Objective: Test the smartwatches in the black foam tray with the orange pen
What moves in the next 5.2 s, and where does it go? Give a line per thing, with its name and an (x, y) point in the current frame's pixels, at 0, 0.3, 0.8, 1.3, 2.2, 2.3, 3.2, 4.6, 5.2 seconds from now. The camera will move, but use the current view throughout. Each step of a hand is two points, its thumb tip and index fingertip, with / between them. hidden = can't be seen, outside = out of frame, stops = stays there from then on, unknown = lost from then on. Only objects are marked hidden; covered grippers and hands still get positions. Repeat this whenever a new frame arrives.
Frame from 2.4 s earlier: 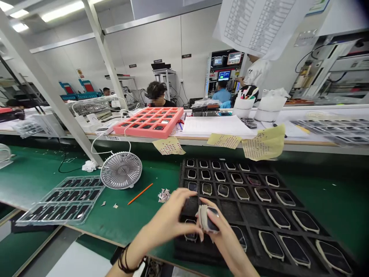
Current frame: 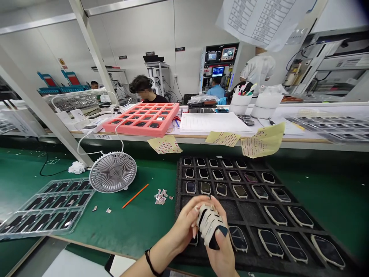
silver smartwatch: (204, 216) (197, 222) (206, 210) (204, 209) (213, 210) (213, 212) (209, 213) (210, 215) (214, 212)
silver smartwatch: (208, 222) (201, 227) (210, 213) (208, 212) (216, 215) (216, 217) stops
silver smartwatch: (212, 228) (205, 232) (214, 216) (212, 216) (219, 220) (219, 223) (216, 220) (217, 223) (215, 225)
silver smartwatch: (217, 237) (211, 238) (220, 220) (218, 221) (224, 227) (223, 229) (222, 224) (222, 229) (216, 233)
left hand: (200, 205)/(207, 198) (195, 211)/(203, 204) (164, 192)/(165, 194) (187, 197)/(189, 195) (206, 223)/(210, 204) (204, 227)/(208, 206) (170, 197)/(172, 197) (209, 214)/(205, 217) (207, 218)/(211, 217)
right hand: (217, 224)/(214, 198) (207, 226)/(203, 198) (220, 206)/(218, 188) (217, 208)/(214, 190) (223, 216)/(223, 193) (221, 218)/(222, 194) (221, 211)/(218, 192) (221, 215)/(217, 194) (217, 222)/(227, 199)

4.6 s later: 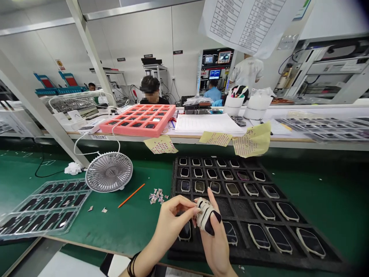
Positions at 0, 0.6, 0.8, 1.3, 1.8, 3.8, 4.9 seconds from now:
silver smartwatch: (201, 211) (205, 208) (208, 205) (200, 205) (198, 205) (223, 200) (227, 226)
silver smartwatch: (204, 215) (205, 213) (210, 210) (203, 208) (200, 208) (224, 204) (232, 225)
silver smartwatch: (208, 219) (206, 219) (210, 215) (204, 210) (202, 211) (224, 208) (237, 224)
silver smartwatch: (212, 223) (206, 227) (211, 221) (207, 213) (206, 215) (223, 215) (243, 224)
left hand: (199, 209)/(195, 211) (198, 212)/(202, 212) (201, 229)/(204, 208) (162, 196)/(161, 194) (169, 195)/(173, 194) (215, 229)/(222, 195) (239, 235)/(240, 208)
right hand: (211, 210)/(209, 191) (207, 216)/(218, 196) (209, 211)/(217, 193) (205, 204)/(209, 188) (205, 205)/(207, 188) (221, 207)/(230, 187) (265, 214)/(250, 191)

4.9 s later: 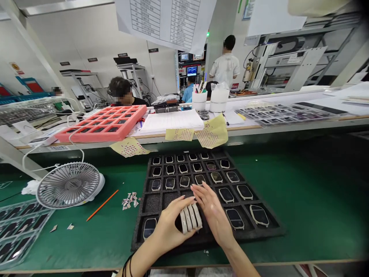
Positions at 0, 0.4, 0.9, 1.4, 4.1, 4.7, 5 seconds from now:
silver smartwatch: (183, 221) (177, 222) (180, 231) (188, 230) (155, 194) (154, 200) (155, 199)
silver smartwatch: (188, 219) (182, 220) (186, 229) (194, 229) (205, 199) (182, 195) (180, 195)
silver smartwatch: (193, 217) (188, 217) (191, 227) (199, 228) (211, 202) (187, 194) (185, 195)
silver smartwatch: (197, 215) (192, 216) (196, 225) (203, 227) (217, 204) (191, 194) (189, 195)
left hand: (195, 227)/(194, 202) (189, 226)/(187, 201) (194, 233)/(191, 206) (197, 237)/(203, 208) (158, 189)/(157, 178) (158, 200)/(161, 192) (157, 200)/(162, 193)
right hand: (212, 203)/(203, 184) (232, 221)/(219, 191) (227, 238)/(218, 216) (191, 236)/(187, 219) (204, 206)/(204, 189) (179, 199)/(179, 187) (177, 200)/(177, 189)

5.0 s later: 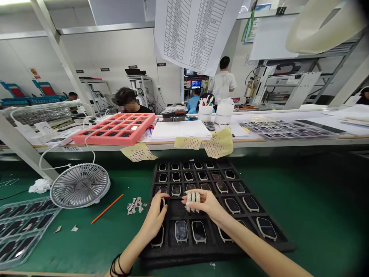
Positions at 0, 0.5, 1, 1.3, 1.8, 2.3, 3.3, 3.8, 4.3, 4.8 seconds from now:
silver smartwatch: (189, 201) (197, 203) (179, 205) stops
silver smartwatch: (193, 201) (202, 204) (197, 207) stops
silver smartwatch: (198, 201) (209, 203) (212, 207) stops
silver smartwatch: (157, 235) (157, 235) (157, 235) (157, 235) (157, 231) (180, 230) hidden hidden hidden (170, 229)
silver smartwatch: (198, 231) (198, 231) (198, 231) (198, 231) (198, 231) (198, 231) hidden hidden hidden (184, 223)
silver smartwatch: (226, 232) (226, 232) (226, 232) (226, 232) (226, 232) (226, 232) (228, 233) (224, 236) (172, 235) (184, 223)
left hand: (165, 205)/(169, 198) (198, 212)/(202, 192) (187, 214)/(191, 195) (169, 224)/(174, 217) (156, 237)/(163, 224) (177, 239)/(189, 228) (226, 239)/(228, 224) (214, 241)/(226, 228) (169, 249)/(177, 214) (137, 202)/(140, 201)
right hand: (187, 205)/(185, 194) (200, 197)/(195, 193) (207, 194)/(202, 189) (199, 213)/(192, 198) (200, 247)/(189, 223) (231, 267)/(218, 247) (267, 267)/(253, 252) (218, 238)/(215, 213) (164, 231)/(165, 213) (179, 213)/(168, 213)

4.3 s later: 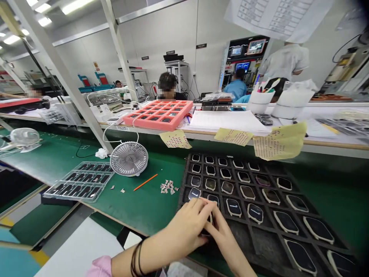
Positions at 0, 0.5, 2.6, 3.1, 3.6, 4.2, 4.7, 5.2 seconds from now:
silver smartwatch: hidden (206, 217) (214, 213) (209, 217) (203, 221) (205, 232) (197, 244) (188, 255)
silver smartwatch: hidden (211, 217) (219, 216) (214, 217) (209, 219) (210, 230) (202, 241) (193, 252)
silver smartwatch: hidden (217, 216) (225, 218) (220, 217) (216, 216) (216, 227) (207, 238) (199, 249)
silver smartwatch: (208, 223) (223, 217) (232, 225) (226, 220) (221, 216) (221, 226) (212, 237) (204, 248)
left hand: (205, 235)/(216, 207) (170, 183)/(172, 182) (165, 185)/(167, 185) (169, 181)/(168, 178) (192, 212)/(192, 210) (200, 234)/(199, 238) (195, 249)/(187, 251) (189, 245)/(184, 231)
right hand: (200, 217)/(201, 201) (220, 206)/(205, 202) (230, 208)/(229, 188) unknown

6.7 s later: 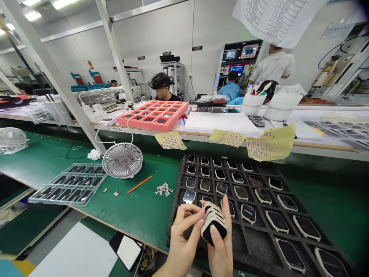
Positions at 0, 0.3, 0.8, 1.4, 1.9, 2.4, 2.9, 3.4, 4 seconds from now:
silver smartwatch: (210, 213) (209, 214) (207, 213) (209, 208) (218, 210) (215, 221) (211, 233) (213, 240) (184, 208)
silver smartwatch: (212, 219) (210, 220) (210, 217) (211, 214) (221, 216) (219, 224) (216, 232) (220, 241) (238, 226)
silver smartwatch: (213, 225) (212, 226) (214, 221) (214, 221) (223, 222) (223, 227) (222, 232) (226, 242) (245, 230)
silver smartwatch: (214, 233) (213, 234) (218, 225) (217, 228) (225, 231) (218, 223) (227, 230) (232, 243) (252, 233)
left hand: (200, 221)/(207, 211) (198, 232)/(208, 217) (162, 186)/(163, 185) (200, 210)/(204, 210) (214, 225)/(218, 223) (206, 227)/(225, 209) (221, 240)/(225, 217) (226, 257)/(232, 227) (188, 207)/(194, 193)
right hand: (213, 220)/(224, 200) (212, 220)/(221, 199) (217, 212)/(220, 192) (215, 218)/(223, 196) (223, 219)/(234, 201) (211, 219)/(225, 194) (222, 236)/(210, 209) (218, 244)/(213, 227) (236, 228)/(230, 211)

